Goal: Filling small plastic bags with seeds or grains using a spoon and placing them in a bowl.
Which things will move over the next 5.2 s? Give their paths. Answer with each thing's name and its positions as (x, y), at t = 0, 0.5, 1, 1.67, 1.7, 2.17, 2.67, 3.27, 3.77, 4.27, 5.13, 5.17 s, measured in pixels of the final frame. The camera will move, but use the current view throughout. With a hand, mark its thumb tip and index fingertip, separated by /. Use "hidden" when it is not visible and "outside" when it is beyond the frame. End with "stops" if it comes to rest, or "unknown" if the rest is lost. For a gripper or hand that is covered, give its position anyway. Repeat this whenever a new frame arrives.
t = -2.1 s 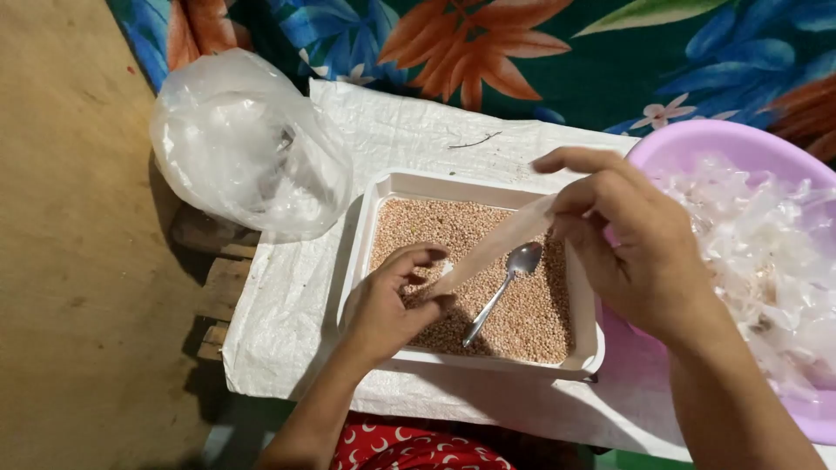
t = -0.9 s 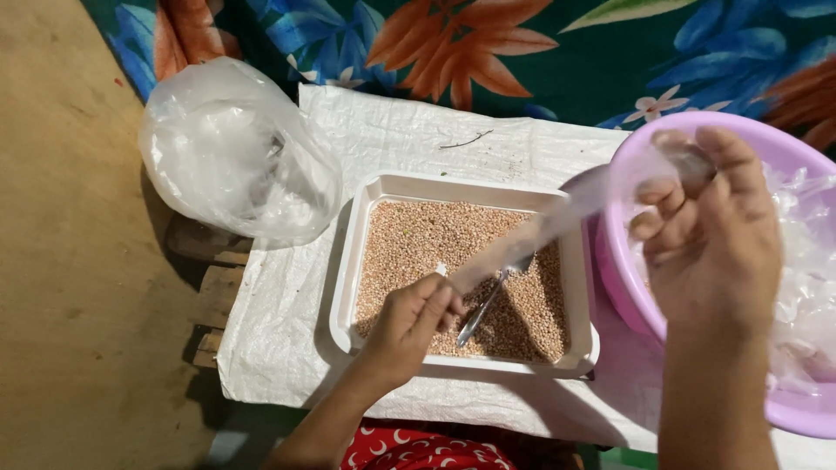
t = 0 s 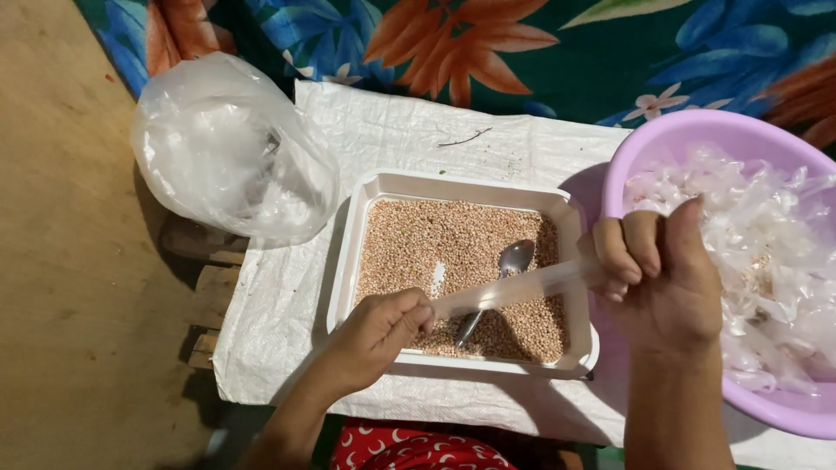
small clear plastic bag: (516, 289) (460, 338) (461, 353) (441, 288) (442, 288) (452, 288) (457, 294) (466, 304) (690, 265) hidden hidden hidden
left hand: (427, 315)/(426, 338) (463, 302)/(459, 291) (489, 376)/(490, 325) (454, 285)/(455, 281) (454, 284)/(456, 280) (462, 306)/(457, 303) (467, 305)/(465, 306) (472, 330)/(465, 306) (469, 333)/(465, 292) (460, 328)/(462, 307) (277, 216)/(249, 200) (272, 214)/(249, 196)
right hand: (692, 203)/(652, 275) (576, 328)/(549, 394) (520, 285)/(518, 333) (452, 319)/(463, 301) (446, 316)/(458, 297) (478, 297)/(479, 293) (471, 306)/(469, 292) (480, 323)/(479, 315) (704, 275)/(719, 273) (742, 284)/(741, 258) (703, 262)/(714, 250) (703, 262)/(713, 249)

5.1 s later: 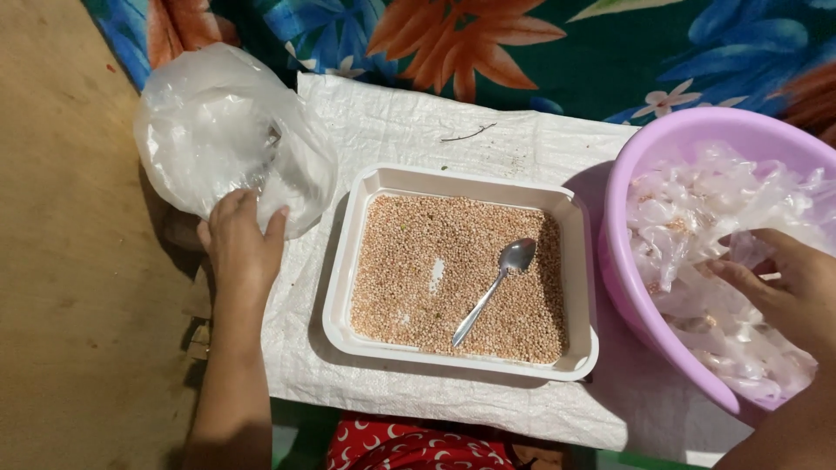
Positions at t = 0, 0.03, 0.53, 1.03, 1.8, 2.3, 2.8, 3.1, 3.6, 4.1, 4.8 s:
small clear plastic bag: hidden hidden hidden (255, 200) (449, 269) (461, 278) (467, 261) (450, 262) (438, 265) (456, 276) (458, 283)
metal spoon: (495, 285) (495, 285) (495, 285) (495, 285) (495, 285) (495, 285) (495, 285) (479, 289) (528, 251) (515, 273) (614, 220)
left hand: (281, 208)/(254, 191) (277, 205)/(254, 188) (266, 206)/(271, 201) (270, 189)/(268, 192) (447, 284)/(442, 247) (454, 282)/(453, 249) (454, 280)/(445, 278) (429, 266)/(444, 271) (428, 272)/(431, 286) (442, 283)/(436, 278) (438, 290)/(440, 287)
right hand: (714, 266)/(726, 253) (714, 265)/(725, 252) (706, 266)/(720, 257) (707, 264)/(719, 257) (744, 238)/(755, 224) (496, 287)/(490, 265) (495, 285)/(491, 278) (488, 301)/(486, 294) (533, 244)/(526, 239) (532, 251)/(512, 264) (654, 176)/(639, 195)

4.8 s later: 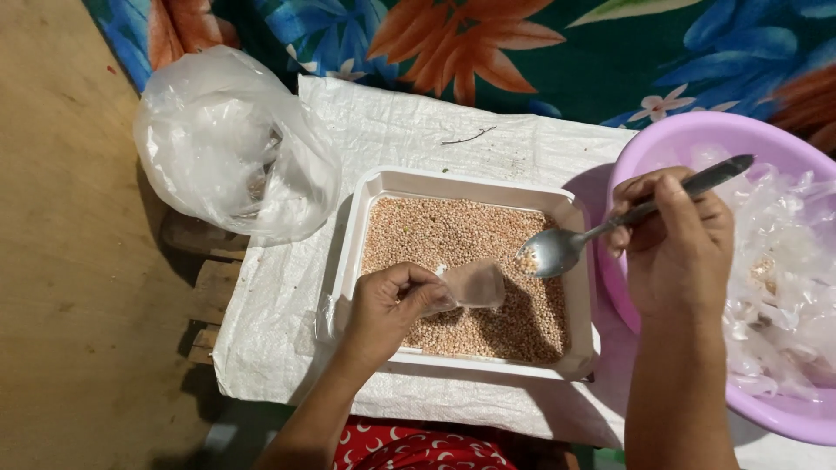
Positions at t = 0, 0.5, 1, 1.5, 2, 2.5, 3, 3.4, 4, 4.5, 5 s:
small clear plastic bag: (460, 286) (455, 282) (461, 271) (454, 265) (446, 270) (448, 275) (450, 270) (457, 272) (455, 264) (455, 281) (446, 273)
metal spoon: (614, 223) (590, 227) (522, 253) (527, 248) (508, 275) (591, 226) (565, 266) (532, 302) (587, 237) (524, 297) (600, 242)
left hand: (440, 293)/(442, 289) (439, 291)/(442, 291) (444, 298)/(444, 280) (434, 282)/(442, 278) (429, 282)/(431, 279) (433, 284)/(439, 281) (430, 284)/(440, 272) (439, 283)/(444, 276) (441, 277)/(447, 270) (438, 292)/(443, 282) (430, 287)/(433, 276)
right hand: (654, 180)/(639, 199) (607, 199)/(585, 213) (506, 252)/(491, 250) (519, 265)/(508, 256) (514, 252)/(504, 264) (635, 188)/(612, 196) (591, 259)/(591, 239) (563, 278)/(557, 267) (642, 234)/(640, 220) (543, 276)/(530, 275) (651, 228)/(636, 218)

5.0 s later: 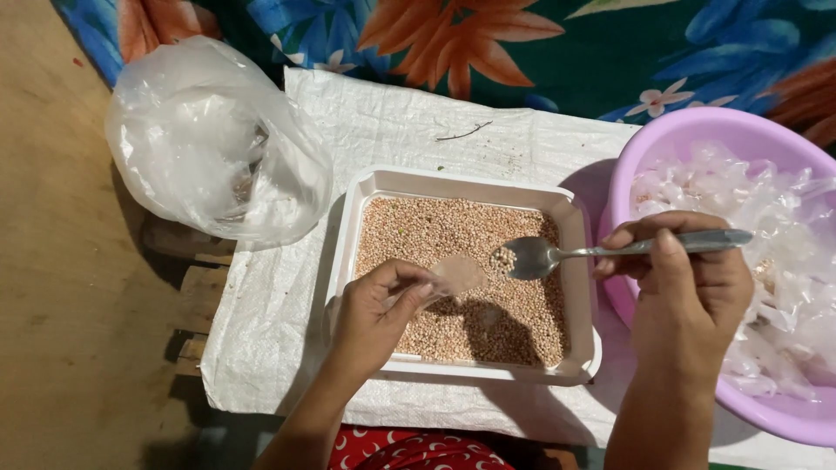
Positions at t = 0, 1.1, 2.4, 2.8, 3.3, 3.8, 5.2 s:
small clear plastic bag: (444, 279) (511, 245) (602, 234) (563, 252) (561, 257) (590, 255) (564, 281)
metal spoon: (607, 251) (521, 294) stops
left hand: (427, 294)/(431, 283) (487, 289)/(491, 281) (484, 299)/(494, 299) (434, 275)/(432, 245) (427, 277)/(423, 241) (434, 309)/(453, 313) (443, 320)/(449, 319)
right hand: (661, 236)/(644, 226) (572, 187)/(574, 195) (719, 170)/(717, 181) (703, 221)/(707, 223) (669, 249)/(675, 242) (713, 224)/(731, 217) (661, 231)/(622, 271)

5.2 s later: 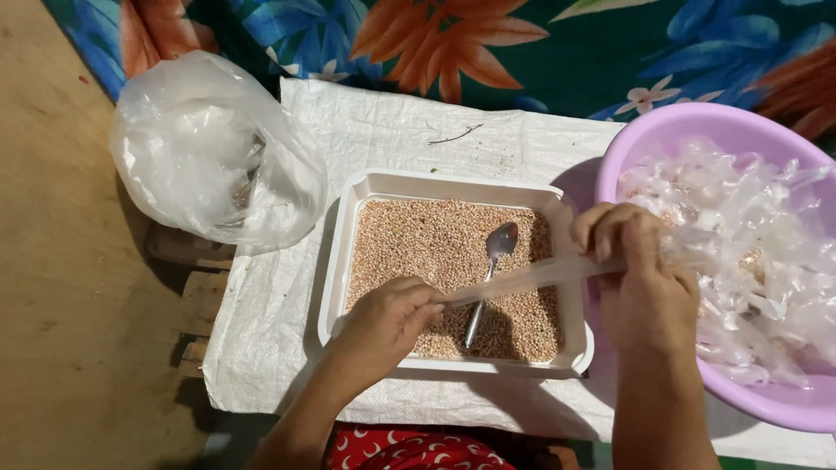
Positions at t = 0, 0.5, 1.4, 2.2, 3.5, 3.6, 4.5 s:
small clear plastic bag: (549, 273) (499, 301) (471, 415) (460, 297) (457, 272) (461, 273) hidden
left hand: (435, 315)/(441, 315) (461, 300)/(474, 293) (492, 434)/(514, 433) (464, 304)/(466, 307) (456, 294)/(460, 290) (462, 296)/(461, 287) (318, 222)/(319, 210)
right hand: (634, 220)/(600, 260) (559, 293)/(546, 336) (491, 313)/(496, 349) (526, 314)/(515, 263) (464, 301)/(466, 285) (467, 302)/(464, 282) (796, 278)/(786, 246)

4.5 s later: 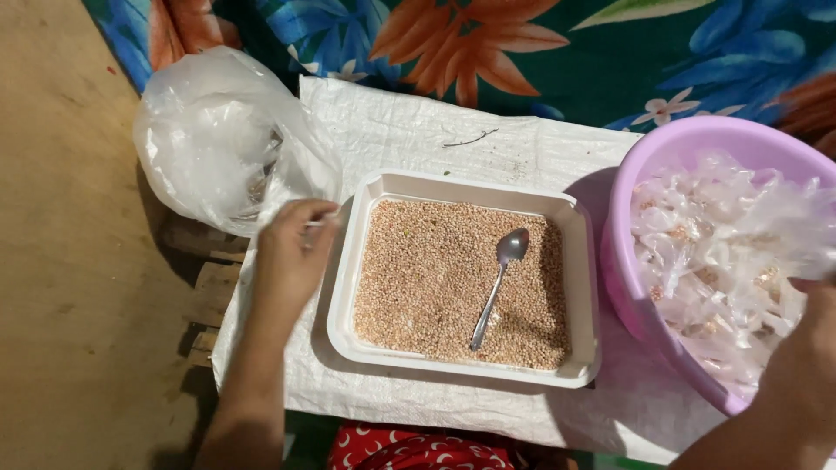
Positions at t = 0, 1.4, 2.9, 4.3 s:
small clear plastic bag: hidden hidden (471, 300) (437, 299)
metal spoon: (498, 282) (498, 282) (498, 282) (538, 249)
left hand: (336, 222)/(338, 210) (285, 170)/(254, 138) (470, 304)/(469, 298) (438, 306)/(438, 291)
right hand: (819, 300)/(810, 267) (674, 287)/(684, 270) (514, 305)/(505, 302) (582, 225)/(584, 211)

